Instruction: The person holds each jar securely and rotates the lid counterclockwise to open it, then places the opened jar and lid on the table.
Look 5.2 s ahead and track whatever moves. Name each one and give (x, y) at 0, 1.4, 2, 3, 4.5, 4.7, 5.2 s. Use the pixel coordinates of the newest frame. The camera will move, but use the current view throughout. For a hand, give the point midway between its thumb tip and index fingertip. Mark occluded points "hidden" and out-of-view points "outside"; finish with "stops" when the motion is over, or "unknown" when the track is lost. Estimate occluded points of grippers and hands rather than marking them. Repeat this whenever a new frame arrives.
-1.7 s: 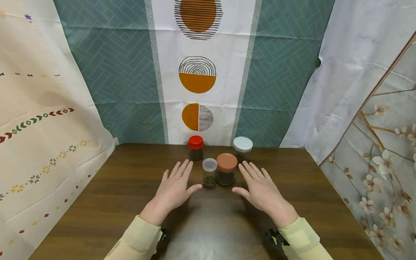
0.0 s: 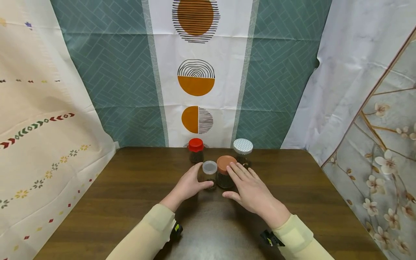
small clear jar: (209, 178) (203, 184) (203, 187) (207, 190) stops
translucent white lid: (209, 167) (206, 173) (208, 178) (214, 185) (217, 186) stops
left hand: (206, 173) (204, 184) (203, 188) (206, 192) (203, 199) stops
right hand: (224, 181) (221, 180) (216, 178) (212, 183) (213, 188) stops

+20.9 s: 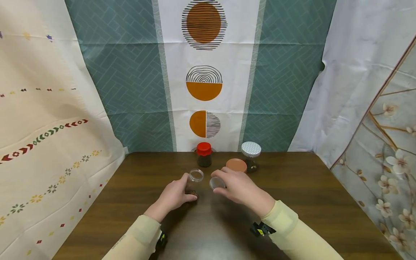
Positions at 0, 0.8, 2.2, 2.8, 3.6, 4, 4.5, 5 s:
small clear jar: (194, 183) (174, 177) (155, 173) (153, 173) (148, 172) stops
translucent white lid: (217, 183) (194, 180) (176, 179) (174, 178) (169, 178) stops
left hand: (192, 191) (173, 184) (155, 178) (154, 177) (149, 177) stops
right hand: (211, 186) (190, 181) (173, 180) (171, 181) (167, 180) stops

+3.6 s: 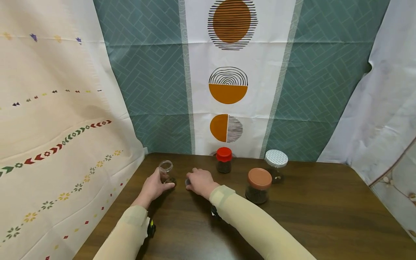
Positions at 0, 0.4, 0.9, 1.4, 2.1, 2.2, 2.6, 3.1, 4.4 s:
left hand: (168, 180) (167, 180) (167, 180) (166, 178) (161, 167) (162, 166) (172, 162) (188, 161) (222, 173)
right hand: (186, 184) (185, 184) (184, 184) (184, 184) (190, 180) (191, 179) (195, 172) (207, 171) (248, 174)

